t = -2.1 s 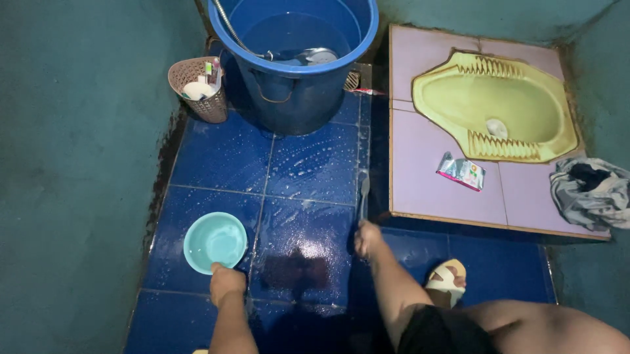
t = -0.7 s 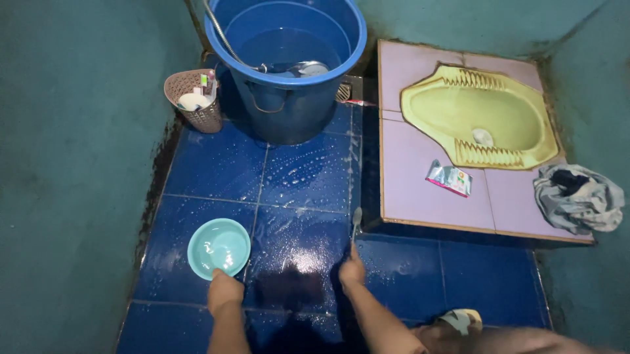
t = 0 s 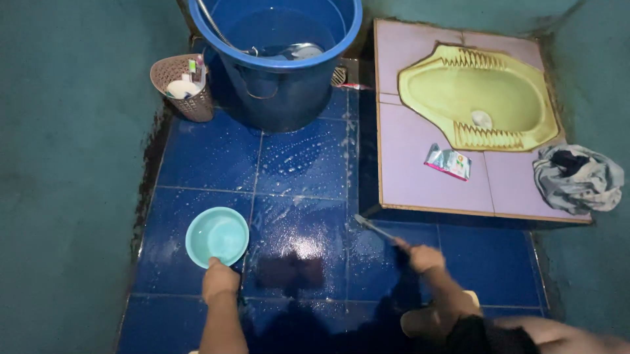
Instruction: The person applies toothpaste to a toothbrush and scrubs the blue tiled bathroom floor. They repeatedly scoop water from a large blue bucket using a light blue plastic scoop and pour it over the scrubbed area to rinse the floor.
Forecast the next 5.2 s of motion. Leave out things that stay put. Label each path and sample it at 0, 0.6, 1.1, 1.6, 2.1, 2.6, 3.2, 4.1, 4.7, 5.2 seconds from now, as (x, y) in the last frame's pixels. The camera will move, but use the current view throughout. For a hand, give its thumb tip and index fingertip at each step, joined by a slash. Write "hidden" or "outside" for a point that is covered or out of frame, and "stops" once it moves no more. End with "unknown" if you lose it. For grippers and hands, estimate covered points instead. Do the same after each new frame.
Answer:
light blue plastic scoop: (217, 238) (218, 239) (217, 240) (217, 241) (216, 241) (226, 252) (168, 287) (171, 280) (167, 267) (169, 266)
gray toothbrush: (379, 231) (362, 227) (356, 211) (356, 202) (350, 205) (338, 212) (260, 266) (276, 223) (243, 198) (262, 160)
left hand: (227, 278)/(220, 268) (230, 277)/(222, 269) (227, 279)/(220, 269) (224, 280)/(218, 270) (228, 281)/(221, 271) (235, 280)/(226, 280) (196, 299)/(189, 308) (211, 271)/(201, 274) (203, 262)/(202, 269) (198, 269)/(203, 268)
right hand: (413, 254)/(395, 238) (371, 262)/(365, 240) (358, 240)/(353, 230) (355, 233)/(349, 232) (354, 246)/(353, 221) (344, 248)/(336, 229) (287, 272)/(289, 278) (301, 247)/(288, 229) (280, 213)/(268, 205) (280, 192)/(267, 177)

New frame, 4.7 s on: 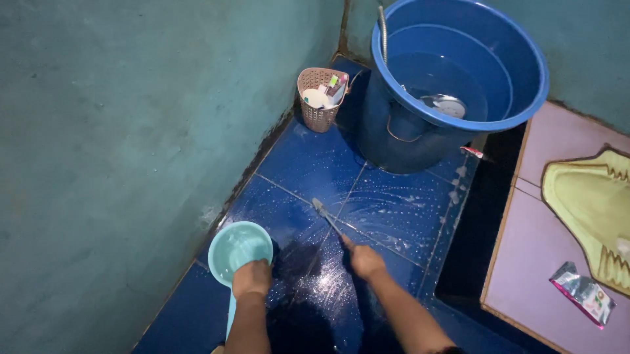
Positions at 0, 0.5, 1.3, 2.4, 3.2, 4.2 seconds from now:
gray toothbrush: (330, 220) (363, 193) (266, 193) (309, 146) (273, 175) (296, 153)
right hand: (360, 253)/(350, 238) (368, 231)/(360, 210) (303, 204)/(289, 202) (314, 159)/(319, 170) (288, 187)/(291, 191) (320, 178)/(312, 169)

